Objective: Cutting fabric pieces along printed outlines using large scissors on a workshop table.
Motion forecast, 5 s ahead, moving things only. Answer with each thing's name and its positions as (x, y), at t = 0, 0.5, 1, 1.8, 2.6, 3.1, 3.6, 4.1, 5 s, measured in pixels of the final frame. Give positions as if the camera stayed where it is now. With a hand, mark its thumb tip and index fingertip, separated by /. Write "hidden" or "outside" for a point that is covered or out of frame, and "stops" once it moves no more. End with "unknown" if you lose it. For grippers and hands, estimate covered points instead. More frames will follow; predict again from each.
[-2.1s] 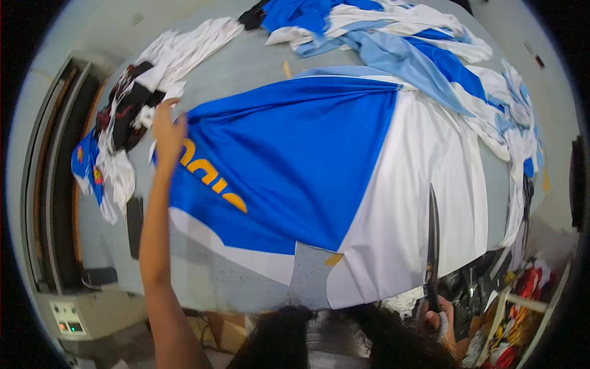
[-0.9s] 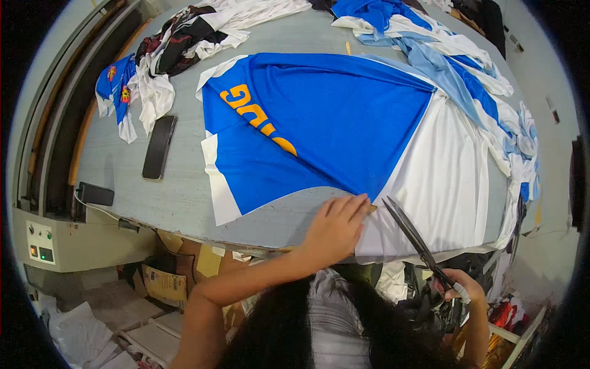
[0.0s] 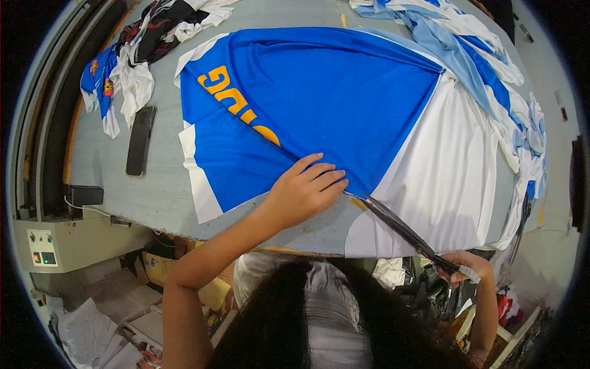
large black scissors: (421, 244) (417, 241) (422, 241) (421, 239) (424, 236) (420, 235) (418, 234) (421, 233) (415, 226)
left hand: (332, 194)/(345, 182) (303, 184)/(317, 167) (289, 189)/(301, 175) (286, 187)/(299, 175) (288, 188)/(300, 176) (286, 187)/(298, 177) (287, 188)/(299, 176) (283, 187)/(294, 177) (282, 182)/(286, 174)
right hand: (449, 283)/(442, 275) (447, 279)/(446, 270) (452, 273)/(453, 271) (447, 271)/(454, 267) (450, 270)/(452, 263) (448, 268)/(449, 262) (448, 266)/(449, 258) (451, 269)/(453, 258) (444, 259)/(450, 247)

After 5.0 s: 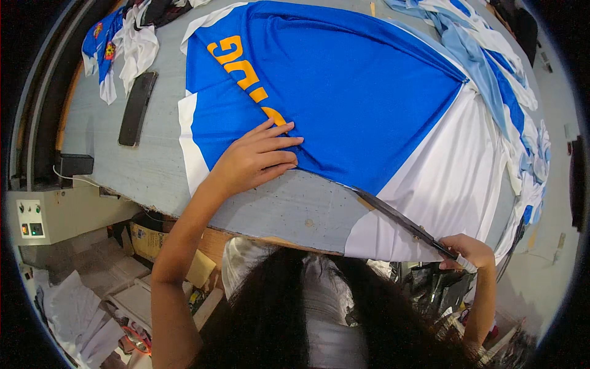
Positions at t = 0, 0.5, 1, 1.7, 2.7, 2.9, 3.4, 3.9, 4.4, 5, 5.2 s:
large black scissors: (415, 231) (414, 225) (415, 224) (417, 224) (407, 221) (408, 218) (410, 213) (409, 211) (416, 224) (476, 239) (485, 231)
blue and white printed fabric sheet: (352, 113) (352, 113) (352, 113) hidden (349, 112) (348, 114) (348, 114) (347, 114) (353, 110) (377, 124) (376, 123)
right hand: (439, 269)/(446, 258) (441, 262)/(446, 250) (443, 258)/(449, 247) (449, 259)/(453, 246) (437, 263)/(446, 244) (436, 258)/(445, 241) (441, 250)/(449, 233) (443, 246)/(449, 230) (457, 253)/(459, 234) (463, 286)/(474, 280) (455, 260)/(461, 263)

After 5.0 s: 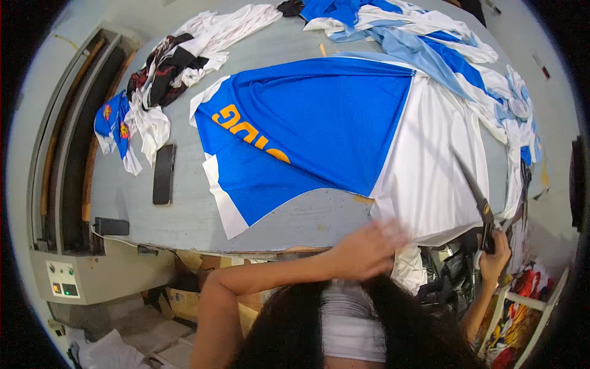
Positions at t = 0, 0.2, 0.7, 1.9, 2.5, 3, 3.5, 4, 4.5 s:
large black scissors: (479, 198) (485, 187) (475, 160) (444, 83) (403, 105) (477, 107) (438, 189) (376, 257) (370, 249)
blue and white printed fabric sheet: (350, 138) (349, 138) (356, 139) (367, 136) (314, 138) (335, 145) (343, 148) (331, 152) (323, 154)
left hand: (390, 275)/(409, 246) (403, 274)/(417, 249) (262, 175)/(254, 145) (378, 61)/(372, 50) (240, 73)/(229, 52) (356, 235)/(367, 201) (365, 186)/(372, 149) (341, 187)/(351, 161) (328, 201)/(326, 180)
right hand: (486, 245)/(494, 235) (469, 226)/(476, 226) (468, 165)/(462, 173) (444, 94)/(442, 106) (396, 122)/(394, 137) (471, 115)/(466, 124) (447, 220)/(443, 230) (389, 314)/(387, 302) (364, 301)/(369, 296)

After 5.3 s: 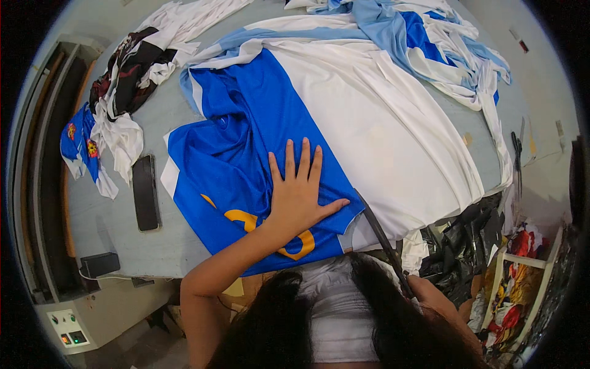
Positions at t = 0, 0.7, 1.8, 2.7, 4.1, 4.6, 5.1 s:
large black scissors: (385, 244) (389, 247) (380, 225) (363, 193) (330, 146) (322, 135) (322, 133)
blue and white printed fabric sheet: (321, 148) hidden (309, 146) hidden (299, 143) (298, 142) (297, 149)
right hand: (397, 302)/(401, 289) (397, 298)/(399, 289) (385, 278)/(396, 271) (367, 239)/(387, 244) (332, 183)/(362, 207) (321, 161)/(347, 191) (323, 157)/(347, 183)

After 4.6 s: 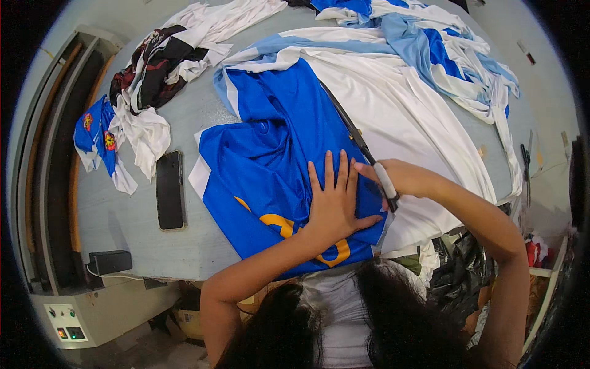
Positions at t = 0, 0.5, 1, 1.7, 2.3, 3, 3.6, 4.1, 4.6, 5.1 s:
large black scissors: (359, 141) (358, 140) (407, 185) (436, 214) (474, 230) (449, 281) (461, 200) (434, 256) (399, 245) (393, 249)
blue and white printed fabric sheet: (334, 148) (336, 153) (327, 164) (354, 159) (342, 154) (365, 162) (366, 164) (366, 165) (366, 162) (363, 166)
left hand: (377, 218)/(351, 160) (327, 150)/(304, 113) (267, 207)/(241, 190) (342, 131)/(331, 111) (233, 62)/(236, 50) (354, 112)/(343, 90) (354, 170)/(340, 135) (369, 208)/(371, 179) (376, 212)/(380, 168) (377, 210)/(375, 161)
right hand: (359, 165)/(380, 195) (360, 162)/(378, 188) (426, 222)/(435, 228) (454, 254)/(458, 253) (501, 267)/(495, 252) (483, 310)/(476, 287) (495, 249)/(477, 238) (457, 299)/(453, 296) (406, 305)/(408, 293) (385, 305)/(391, 298)

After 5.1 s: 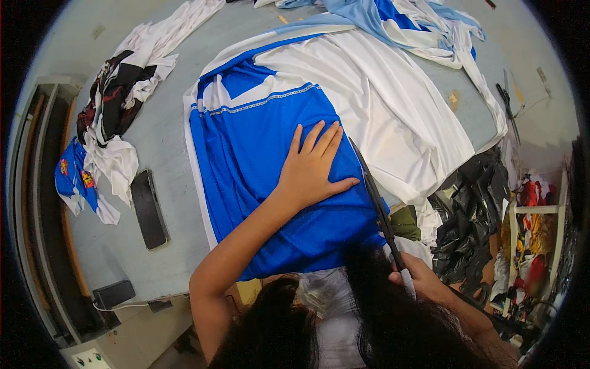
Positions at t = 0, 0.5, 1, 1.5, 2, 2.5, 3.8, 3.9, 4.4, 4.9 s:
large black scissors: (382, 217) (382, 216) (375, 194) (373, 186) (366, 173) (361, 163) (409, 148) (403, 139) (370, 111) (370, 103)
blue and white printed fabric sheet: (327, 138) (325, 139) (323, 140) (324, 138) (322, 140) (321, 142) (308, 132) (301, 130) (289, 140) (284, 127)
right hand: (386, 278)/(393, 268) (385, 272)/(392, 267) (376, 250)/(389, 247) (376, 234)/(389, 238) (368, 214)/(384, 224) (360, 198)/(382, 213) (446, 179)/(443, 168) (445, 169)/(440, 155) (421, 123)/(413, 113) (420, 116)/(414, 107)

